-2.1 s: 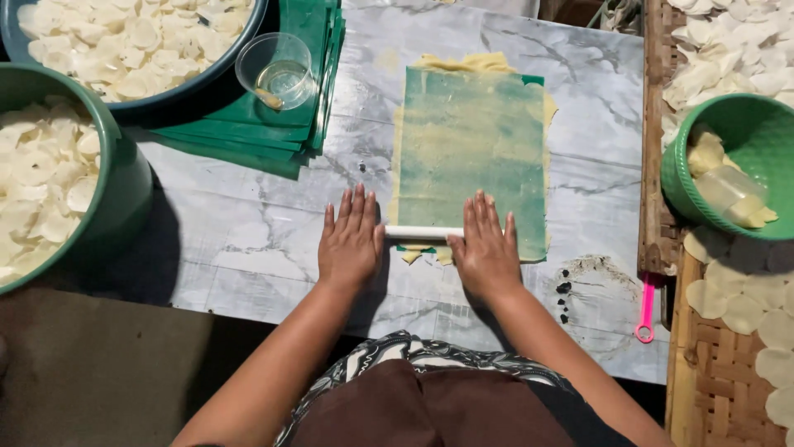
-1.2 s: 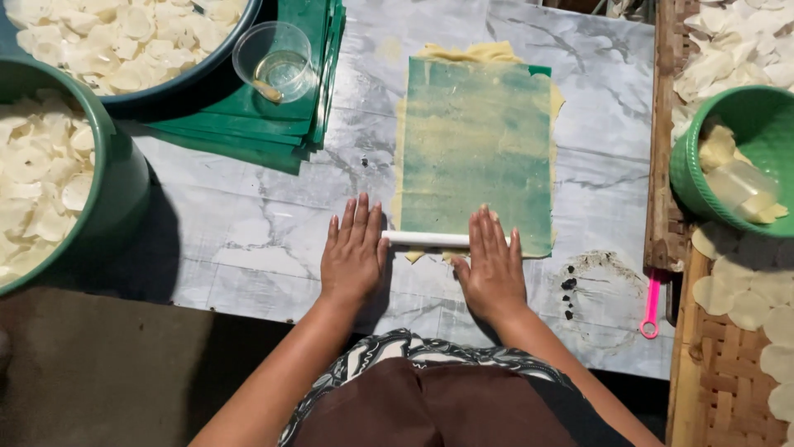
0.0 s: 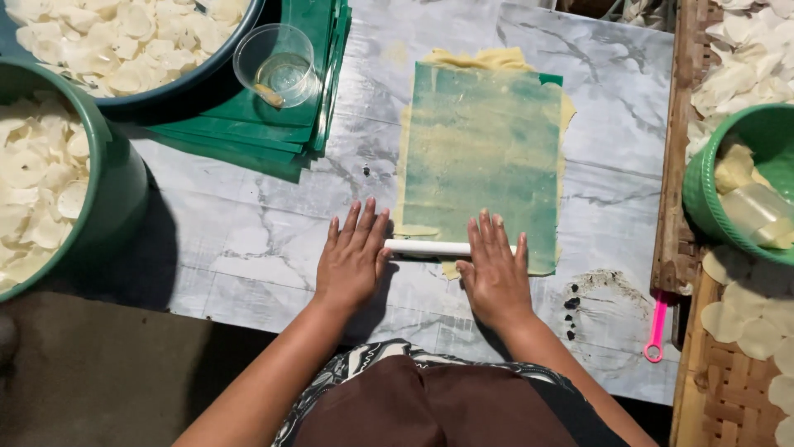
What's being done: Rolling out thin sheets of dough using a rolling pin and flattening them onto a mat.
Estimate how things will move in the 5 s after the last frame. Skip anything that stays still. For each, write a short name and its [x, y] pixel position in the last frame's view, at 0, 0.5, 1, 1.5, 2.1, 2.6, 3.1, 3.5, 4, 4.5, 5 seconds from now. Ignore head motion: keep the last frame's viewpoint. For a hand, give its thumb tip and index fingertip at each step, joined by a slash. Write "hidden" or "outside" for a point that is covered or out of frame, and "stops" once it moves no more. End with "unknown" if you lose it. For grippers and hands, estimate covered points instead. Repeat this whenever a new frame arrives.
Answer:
white rolling pin: [434, 248] [431, 219] [427, 265] [430, 220] [425, 228] [425, 242] [420, 237] [420, 250] [421, 260] [423, 254] [435, 250]
left hand: [390, 249]/[385, 211] [394, 188]/[383, 156] [368, 274]/[377, 242] [394, 180]/[385, 147] [391, 199]/[376, 168] [387, 205]/[376, 173] [389, 198]/[374, 166] [390, 219]/[375, 185] stops
right hand: [457, 264]/[470, 222] [456, 206]/[472, 172] [470, 280]/[459, 259] [453, 212]/[475, 179] [449, 239]/[458, 206] [448, 257]/[460, 213] [443, 233]/[464, 192] [458, 267]/[452, 245] [461, 273]/[450, 253] [465, 269]/[458, 252] [444, 283]/[459, 236]

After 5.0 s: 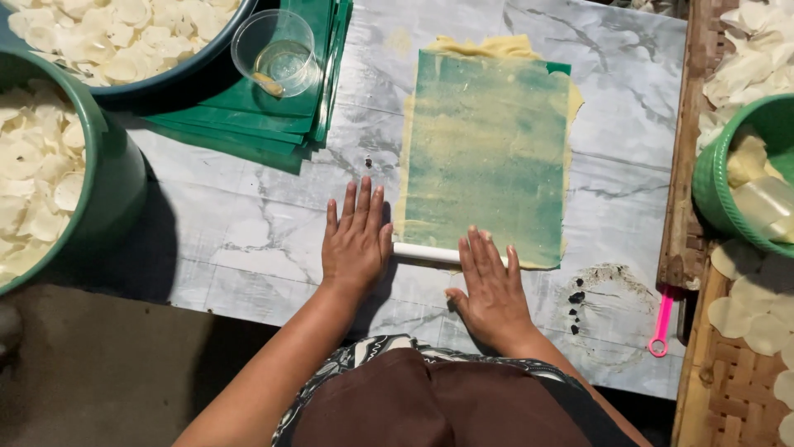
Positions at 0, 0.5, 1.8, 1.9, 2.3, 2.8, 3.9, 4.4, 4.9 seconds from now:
white rolling pin: [437, 255] [447, 276] [511, 214] [513, 204] [508, 167] [504, 158] [515, 112] [519, 107] [518, 97]
left hand: [391, 225]/[379, 189] [388, 267]/[377, 227] [484, 213]/[465, 179] [486, 197]/[470, 163] [487, 120]/[473, 84] [491, 146]/[477, 111] [506, 67]/[492, 31] [512, 59]/[497, 21] [507, 33]/outside
right hand: [445, 288]/[461, 240] [460, 305]/[458, 271] [526, 220]/[559, 184] [529, 202]/[560, 165] [534, 130]/[562, 91] [529, 160]/[565, 128] [546, 80]/[569, 52] [551, 77]/[588, 38] [560, 44]/[599, 2]

